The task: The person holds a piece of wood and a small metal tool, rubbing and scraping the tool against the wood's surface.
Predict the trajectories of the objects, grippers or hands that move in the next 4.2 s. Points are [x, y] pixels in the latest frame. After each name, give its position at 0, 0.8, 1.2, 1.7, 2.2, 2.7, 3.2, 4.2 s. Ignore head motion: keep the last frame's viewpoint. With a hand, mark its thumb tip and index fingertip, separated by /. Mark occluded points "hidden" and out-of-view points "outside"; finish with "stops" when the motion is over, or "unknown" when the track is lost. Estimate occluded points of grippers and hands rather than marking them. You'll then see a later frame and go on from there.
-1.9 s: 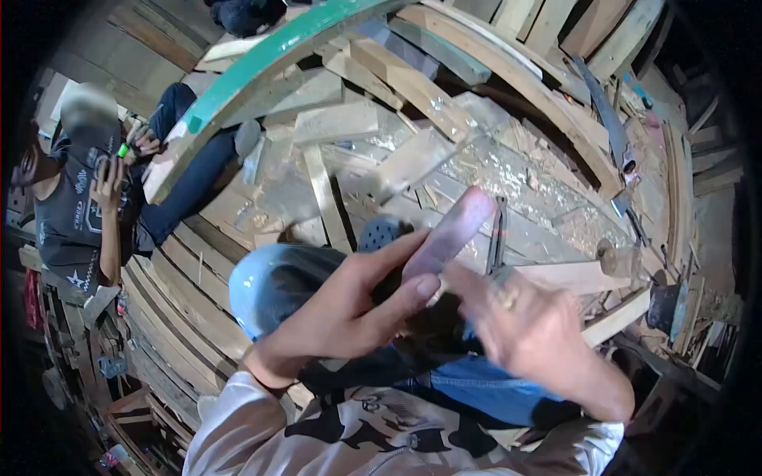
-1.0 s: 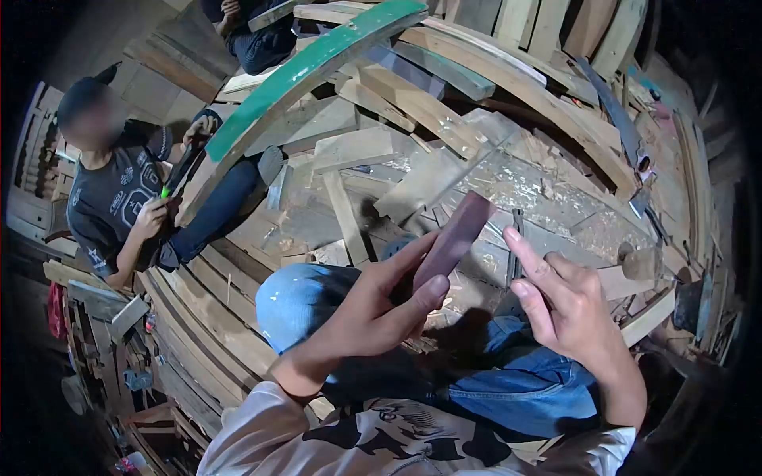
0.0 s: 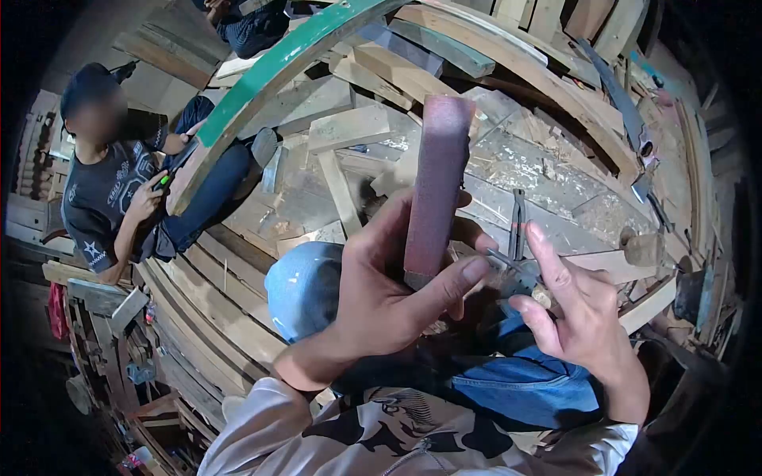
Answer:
purplish-brown rectangular block: [437, 193] [373, 175] [360, 117] [307, 211] [336, 259] [365, 212] [474, 220] [481, 185]
small metal chisel with wooden handle: [533, 280] [505, 235] [433, 71] [379, 62] [388, 63] [438, 70] [566, 225] [521, 225]
left hand: [483, 270]/[457, 195] [433, 226]/[395, 166] [403, 88]/[401, 87] [402, 159]/[381, 132] [455, 242]/[401, 144] [438, 167]/[426, 118] [464, 257]/[459, 189] [470, 228]/[465, 156]
right hand: [512, 302]/[526, 224] [491, 251]/[500, 176] [460, 87]/[460, 78] [417, 128]/[408, 105] [435, 125]/[434, 103] [460, 139]/[470, 121] [556, 265]/[573, 198] [503, 260]/[485, 201]

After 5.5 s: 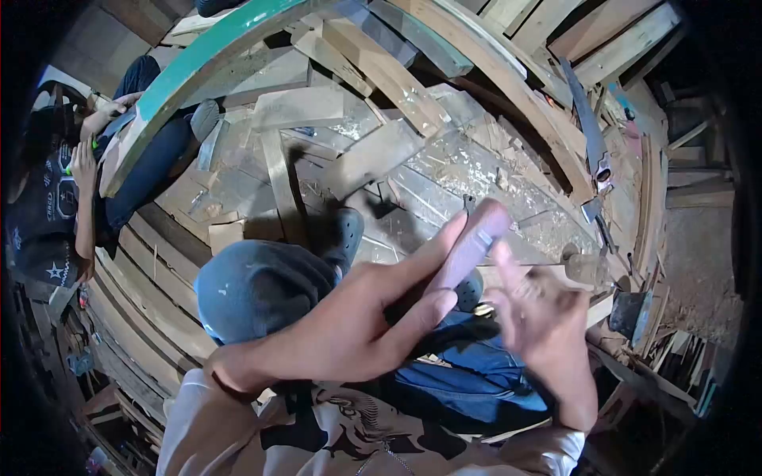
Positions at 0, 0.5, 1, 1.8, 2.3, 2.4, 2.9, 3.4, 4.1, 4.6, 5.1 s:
purplish-brown rectangular block: [466, 253] [455, 255] [455, 266] [446, 272] [441, 267] [439, 259] [440, 268] [438, 258] [447, 261] stops
small metal chisel with wooden handle: [512, 271] [519, 260] [488, 305] [503, 276] [482, 311] [510, 271] [480, 313] [505, 281] [489, 309] [496, 292] [513, 276]
left hand: [447, 309]/[448, 233] [444, 310]/[442, 251] [436, 320]/[433, 254] [431, 330]/[432, 258] [427, 320]/[425, 242] [429, 322]/[425, 241] [425, 328]/[425, 251] [430, 318]/[427, 247] [428, 321]/[425, 250] [430, 320]/[431, 244] [437, 319]/[433, 246]
right hand: [481, 304]/[483, 254] [487, 297]/[498, 237] [468, 314]/[463, 270] [474, 305]/[476, 256] [463, 326]/[451, 285] [479, 300]/[483, 248] [459, 331]/[446, 295] [476, 307]/[476, 258] [467, 329]/[458, 290] [467, 313]/[470, 264] [493, 301]/[488, 255]

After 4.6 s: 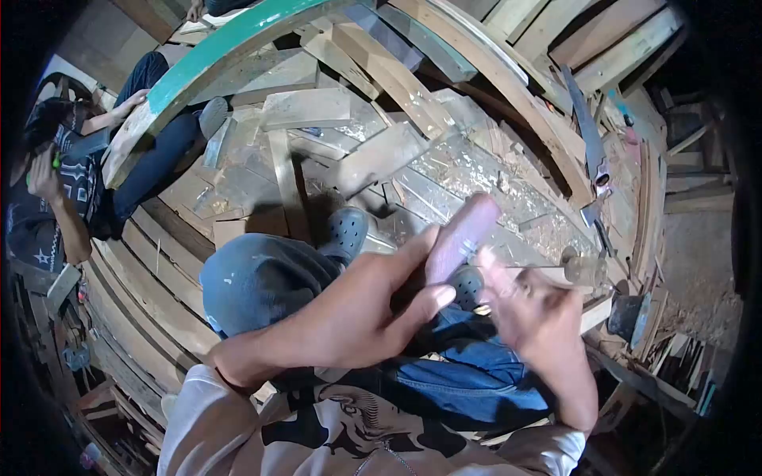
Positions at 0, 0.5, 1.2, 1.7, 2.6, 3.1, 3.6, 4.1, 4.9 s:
purplish-brown rectangular block: [457, 243] [458, 246] [454, 235] [466, 253] [473, 257] [471, 259] [448, 244] [439, 243] [457, 252]
small metal chisel with wooden handle: [502, 277] [518, 263] [546, 275] [538, 289] [524, 297] [522, 297] [524, 284] [525, 277] [515, 290]
left hand: [441, 302]/[441, 231] [449, 300]/[444, 232] [451, 295]/[446, 227] [463, 314]/[461, 231] [458, 319]/[462, 229] [456, 317]/[460, 230] [440, 300]/[432, 201] [427, 299]/[426, 204] [435, 308]/[444, 222]
right hand: [474, 300]/[479, 248] [498, 289]/[495, 242] [513, 290]/[535, 237] [514, 301]/[527, 246] [516, 305]/[512, 242] [513, 306]/[511, 244] [497, 310]/[522, 236] [509, 291]/[514, 275] [503, 318]/[515, 256]

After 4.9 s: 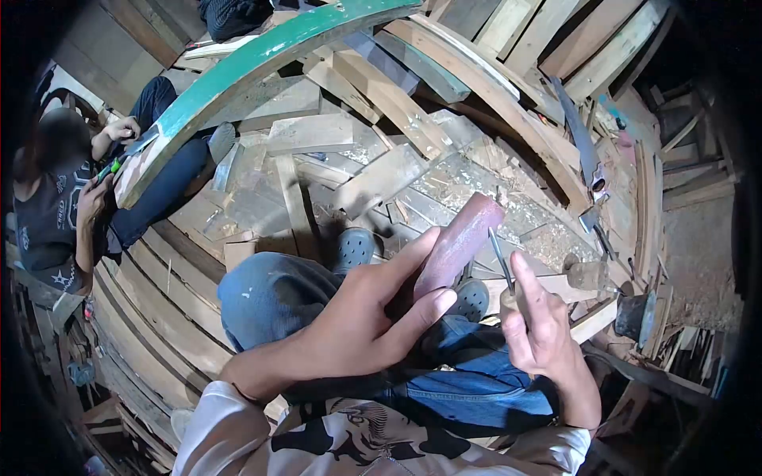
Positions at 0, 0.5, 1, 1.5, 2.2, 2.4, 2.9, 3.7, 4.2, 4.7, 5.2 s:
purplish-brown rectangular block: [456, 250] [455, 250] [454, 250] [468, 262] [473, 271] [473, 270] [477, 274] [463, 265] [454, 255] [449, 260] [445, 261]
small metal chisel with wooden handle: [511, 283] [504, 281] [503, 273] [527, 284] [533, 289] [534, 290] [536, 295] [503, 302] [508, 279] [502, 287] [472, 312]
left hand: [440, 301]/[443, 225] [440, 303]/[438, 231] [439, 301]/[439, 231] [443, 317]/[449, 233] [448, 323]/[460, 231] [448, 322]/[462, 234] [447, 322]/[464, 237] [438, 316]/[447, 233] [436, 304]/[435, 236] [435, 313]/[435, 236] [426, 318]/[427, 245]
right hand: [503, 310]/[508, 253] [490, 311]/[487, 259] [490, 308]/[486, 258] [519, 301]/[490, 275] [518, 294]/[492, 284] [520, 296]/[494, 287] [522, 299]/[497, 289] [507, 312]/[474, 294] [512, 301]/[474, 267] [507, 305]/[472, 270] [493, 328]/[445, 305]

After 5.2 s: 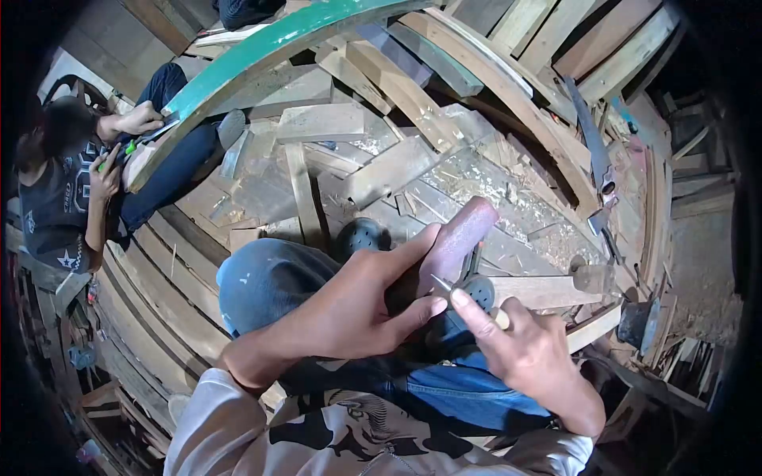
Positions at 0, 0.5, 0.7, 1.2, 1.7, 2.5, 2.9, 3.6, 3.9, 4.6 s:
small metal chisel with wooden handle: [479, 306] [508, 276] [490, 291] [517, 253] [478, 297] [510, 262] [515, 257] [472, 311] [513, 256] [501, 281]
left hand: [431, 309]/[436, 235] [436, 307]/[436, 230] [436, 308]/[434, 227] [432, 303]/[435, 227] [441, 308]/[449, 226] [430, 309]/[432, 232] [436, 312]/[437, 239] [430, 317]/[439, 238] [432, 310]/[441, 235] [433, 315]/[435, 242]
right hand: [499, 324]/[452, 296] [509, 300]/[481, 260] [501, 312]/[457, 276] [514, 284]/[493, 232] [488, 305]/[457, 270] [499, 295]/[478, 254] [504, 291]/[486, 246] [485, 309]/[460, 271] [493, 291]/[473, 247] [488, 311]/[473, 269]

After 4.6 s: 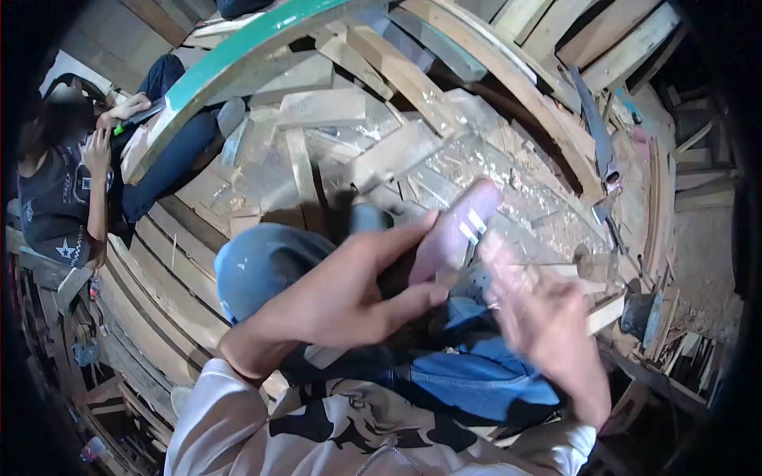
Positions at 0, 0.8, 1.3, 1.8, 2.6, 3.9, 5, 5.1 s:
small metal chisel with wooden handle: [510, 265] [515, 255] [487, 289] [510, 258] [481, 287] [480, 289] [488, 283] [523, 237]
right hand: [496, 297]/[481, 252] [488, 320]/[468, 274] [494, 308]/[472, 265] [500, 289]/[486, 238] [476, 309]/[451, 269] [485, 304]/[460, 260] [483, 306]/[457, 267] [508, 281]/[491, 227]

